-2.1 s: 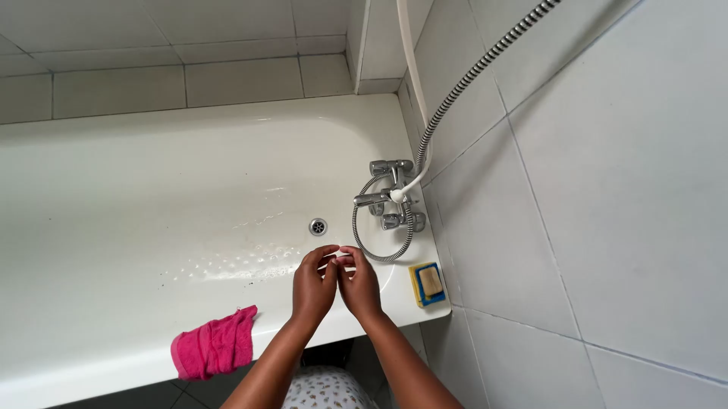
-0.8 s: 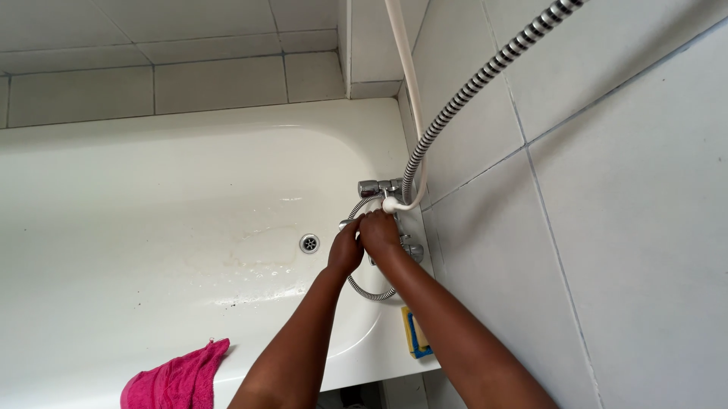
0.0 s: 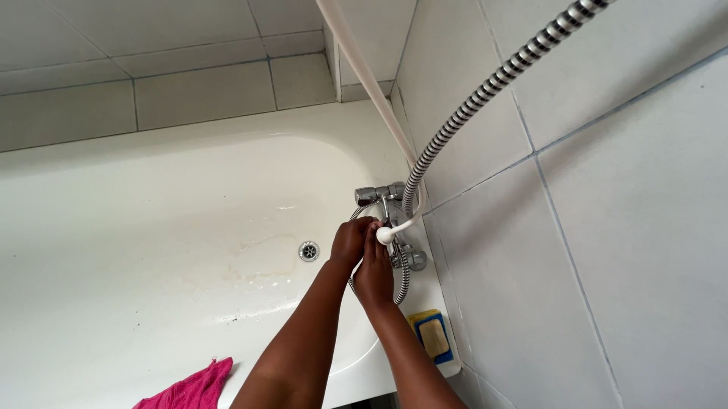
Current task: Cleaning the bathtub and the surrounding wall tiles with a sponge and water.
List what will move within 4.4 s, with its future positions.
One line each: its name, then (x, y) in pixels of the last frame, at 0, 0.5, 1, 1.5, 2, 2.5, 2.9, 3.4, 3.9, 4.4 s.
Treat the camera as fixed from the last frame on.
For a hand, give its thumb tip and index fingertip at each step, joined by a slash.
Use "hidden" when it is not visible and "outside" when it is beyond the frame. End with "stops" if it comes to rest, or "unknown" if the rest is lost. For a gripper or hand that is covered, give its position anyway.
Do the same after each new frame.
white hose with small spray head: (384, 235) (384, 235) (384, 235) (415, 221) (390, 165) (304, 263) (267, 301) (249, 300) (269, 286) (299, 289)
left hand: (377, 225)/(379, 225) (373, 224)/(376, 226) (377, 223)/(375, 217) (397, 208)/(396, 202) (393, 161)/(392, 163) (287, 254)/(286, 247) (226, 284)/(248, 278) (187, 288)/(215, 289) (243, 277)/(246, 270) (286, 288)/(281, 281)
right hand: (369, 256)/(374, 224) (366, 257)/(371, 221) (380, 258)/(392, 252) (422, 219)/(438, 209) (409, 171)/(402, 160) (306, 294)/(318, 264) (265, 313)/(271, 290) (245, 312)/(254, 289) (263, 298)/(273, 274) (298, 308)/(304, 281)

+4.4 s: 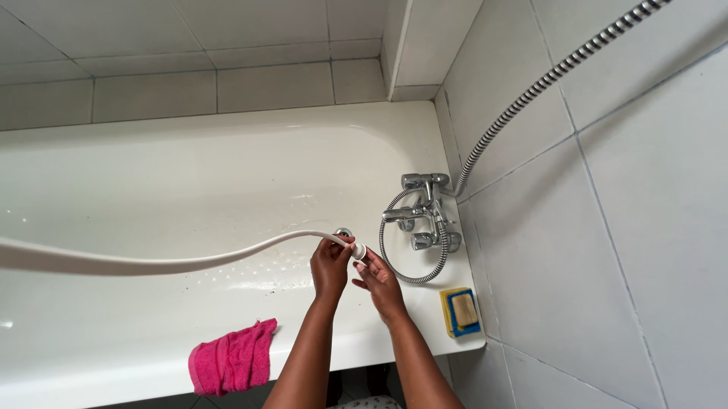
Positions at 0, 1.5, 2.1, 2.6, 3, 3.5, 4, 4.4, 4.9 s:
white hose with small spray head: (358, 251) (392, 241) (391, 233) (381, 233) (373, 232) (368, 230) (364, 230) (353, 221) (347, 227)
left hand: (351, 246)/(347, 241) (390, 238)/(385, 233) (388, 229)/(387, 223) (377, 230)/(378, 224) (369, 229)/(370, 225) (363, 227)/(365, 223) (359, 228)/(359, 224) (349, 217)/(347, 218) (343, 223)/(341, 224)
right hand: (359, 264)/(362, 246) (393, 221)/(396, 224) (401, 241)/(400, 233) (401, 252)/(405, 237) (397, 241)/(396, 234) (401, 240)/(400, 232) (401, 242)/(400, 235) (408, 252)/(410, 236) (409, 253)/(414, 228)

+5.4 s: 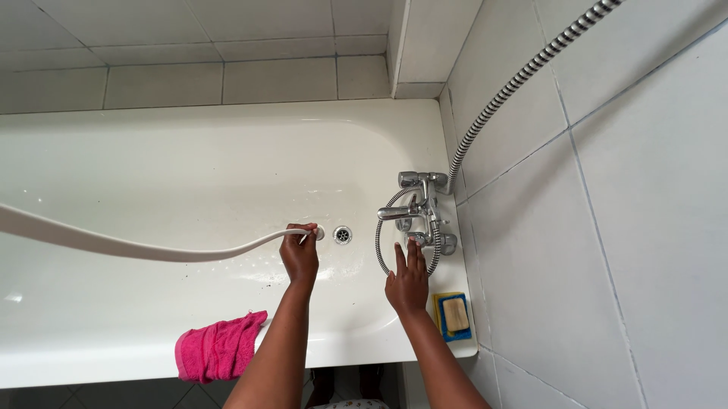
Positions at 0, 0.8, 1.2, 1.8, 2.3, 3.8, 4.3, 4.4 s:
white hose with small spray head: (317, 233) (309, 246) (306, 249) (320, 279) (333, 283) (353, 327) (312, 344) (301, 347)
left hand: (315, 228)/(312, 229) (305, 241)/(303, 241) (304, 246)/(303, 244) (317, 286)/(323, 266) (322, 290)/(302, 261) (319, 355)/(315, 337) (276, 352)/(276, 335) (271, 351)/(273, 336)
right hand: (391, 271)/(398, 244) (384, 263)/(387, 233) (346, 301)/(346, 275) (323, 296)/(319, 259) (328, 279)/(328, 269) (357, 329)/(356, 320) (314, 345)/(317, 336) (303, 348)/(306, 340)

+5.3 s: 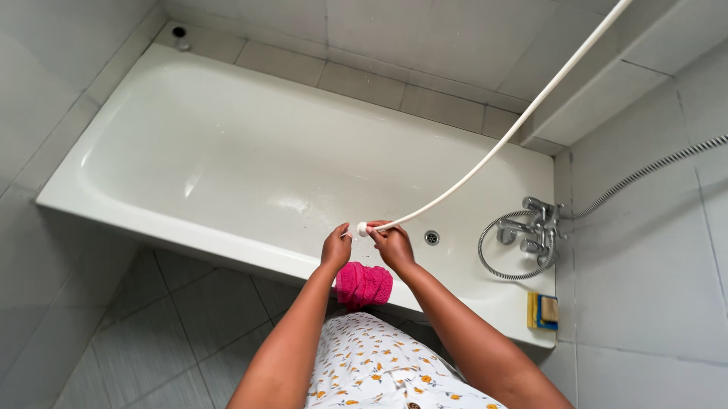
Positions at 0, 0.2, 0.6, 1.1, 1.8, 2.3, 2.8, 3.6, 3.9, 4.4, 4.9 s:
white hose with small spray head: (363, 228) (348, 223) (329, 221) (229, 183) (160, 144) (133, 110) (66, 71) (55, 40) (64, 35) (63, 35) (53, 37)
left hand: (351, 234)/(348, 223) (341, 231)/(335, 219) (297, 223)/(291, 211) (232, 196)/(229, 185) (189, 165)/(191, 151) (138, 154)/(136, 145) (117, 137)/(119, 128) (108, 114)/(113, 106) (107, 95)/(111, 86) (113, 86)/(118, 77) (109, 78)/(114, 69)
right hand: (367, 229)/(368, 226) (353, 223)/(354, 221) (329, 217)/(332, 218) (229, 181)/(236, 182) (161, 139)/(173, 142) (130, 103)/(144, 108) (65, 65)/(81, 69) (52, 35)/(69, 38) (61, 31)/(77, 34) (58, 34)/(76, 37) (52, 35)/(70, 38)

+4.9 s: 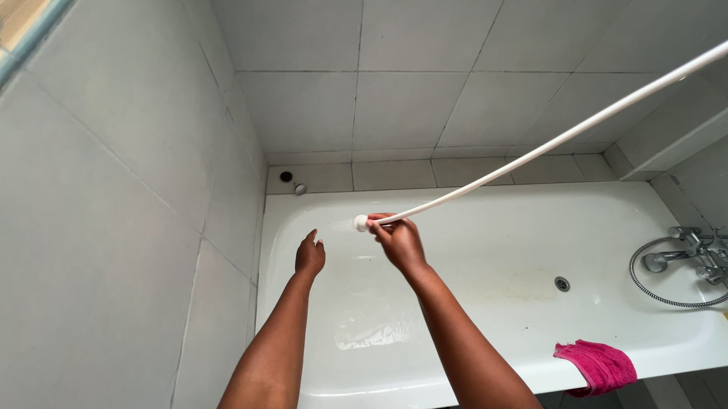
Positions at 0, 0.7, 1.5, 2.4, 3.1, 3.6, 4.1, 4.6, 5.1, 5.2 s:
white hose with small spray head: (362, 223) (348, 188) (462, 168) (534, 220) (542, 219) (582, 221) (655, 216) (696, 214) outside outside
left hand: (320, 239)/(314, 229) (298, 228)/(291, 218) (354, 208)/(348, 196) (530, 227)/(534, 216) (547, 230)/(536, 221) (579, 229)/(570, 224) (649, 220)/(636, 216) (667, 215)/(655, 212) (699, 203)/(690, 200) (716, 201)/(706, 198)
right hand: (370, 221)/(370, 218) (351, 188)/(353, 185) (460, 170)/(465, 169) (539, 225)/(544, 221) (581, 249)/(569, 245) (622, 258)/(608, 249) (720, 246)/(687, 241) outside outside outside

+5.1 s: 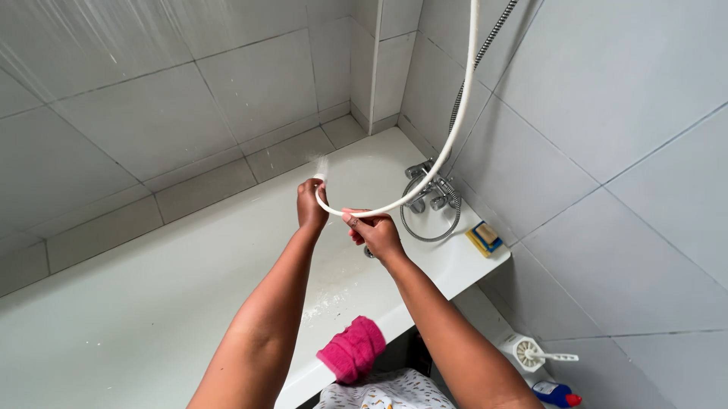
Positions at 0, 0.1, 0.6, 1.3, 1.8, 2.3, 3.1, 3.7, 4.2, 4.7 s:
white hose with small spray head: (318, 180) (326, 168) (425, 145) (436, 173) (431, 188) (392, 229) (436, 209) (424, 212) (426, 206) (426, 205)
left hand: (319, 183)/(316, 182) (329, 176)/(327, 175) (413, 150)/(410, 149) (425, 181)/(421, 179) (423, 192)/(422, 191) (396, 237)/(393, 239) (439, 208)/(432, 212) (427, 210)/(415, 210) (429, 202)/(420, 205) (427, 200)/(418, 204)
right hand: (347, 214)/(342, 211) (356, 211)/(352, 205) (436, 175)/(431, 170) (450, 184)/(444, 183) (449, 186)/(443, 186) (410, 211)/(405, 210) (455, 222)/(448, 216) (439, 215)/(434, 197) (431, 208)/(434, 208) (441, 206)/(438, 193)

